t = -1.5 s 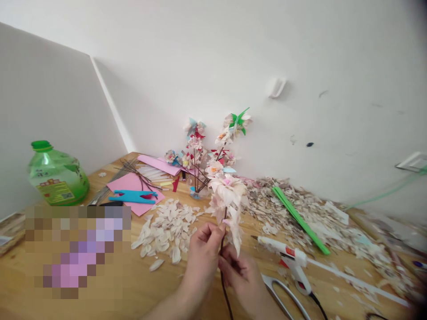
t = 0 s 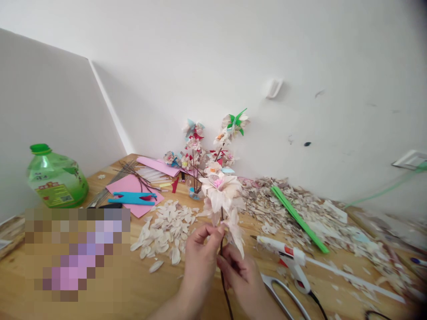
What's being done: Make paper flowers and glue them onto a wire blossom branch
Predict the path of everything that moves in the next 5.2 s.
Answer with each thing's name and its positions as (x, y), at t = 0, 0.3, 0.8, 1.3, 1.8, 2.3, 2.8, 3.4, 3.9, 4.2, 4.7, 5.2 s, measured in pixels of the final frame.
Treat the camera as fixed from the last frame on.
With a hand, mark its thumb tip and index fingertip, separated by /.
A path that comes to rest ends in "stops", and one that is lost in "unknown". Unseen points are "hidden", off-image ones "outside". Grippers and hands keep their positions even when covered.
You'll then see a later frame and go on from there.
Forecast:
wire branch with pale paper blossoms: (223, 213) (227, 217) (230, 216) (226, 214) (227, 215) (226, 214) (242, 208) (238, 205) (222, 222) (216, 220) stops
left hand: (222, 224)/(221, 243) (223, 227)/(223, 244) (230, 230)/(228, 243) (228, 225)/(225, 243) (225, 227)/(224, 245) (227, 225)/(225, 243) (202, 219)/(208, 216) (207, 218)/(210, 213) (200, 212)/(206, 203) (199, 211)/(201, 204) (202, 223)/(204, 204) (198, 227)/(202, 202)
right hand: (217, 255)/(227, 274) (216, 258)/(220, 274) (219, 258)/(224, 277) (217, 256)/(222, 274) (216, 256)/(224, 274) (214, 257)/(221, 273) (232, 239)/(241, 255) (238, 247)/(247, 264) (226, 261)/(236, 273) (224, 262)/(233, 274) stops

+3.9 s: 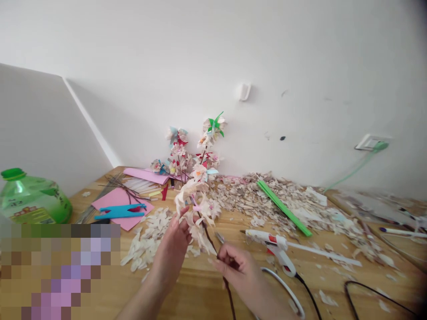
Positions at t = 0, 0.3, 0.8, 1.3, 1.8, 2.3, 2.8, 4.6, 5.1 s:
wire branch with pale paper blossoms: (202, 222) (196, 221) (197, 221) (196, 223) (215, 214) (212, 196) (203, 151) (188, 157) (187, 155)
left hand: (181, 216)/(190, 207) (182, 215)/(185, 208) (185, 226)/(189, 208) (183, 230)/(187, 207) (190, 224)/(183, 216) (192, 229)/(187, 223) (180, 219)/(177, 217) (166, 214)/(164, 211) (155, 212)/(127, 198)
right hand: (213, 259)/(222, 269) (211, 260)/(220, 271) (212, 261)/(222, 271) (210, 260)/(221, 270) (216, 247)/(220, 258) (207, 215)/(213, 226) (195, 168)/(196, 176) (178, 165)/(180, 164) (183, 181)/(182, 196)

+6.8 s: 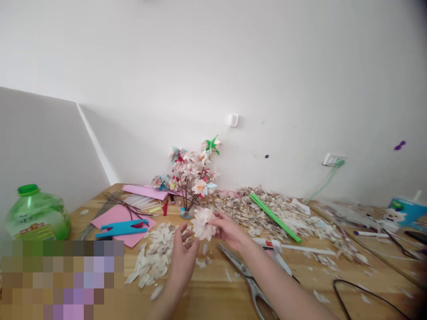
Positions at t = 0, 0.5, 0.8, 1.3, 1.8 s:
single white paper flower: (204, 224) (206, 235) (204, 236) (196, 233) (197, 232)
right hand: (208, 222)/(208, 215) (209, 239)/(210, 227) (229, 254)/(230, 241) (269, 299)/(265, 287) (270, 293)/(267, 289)

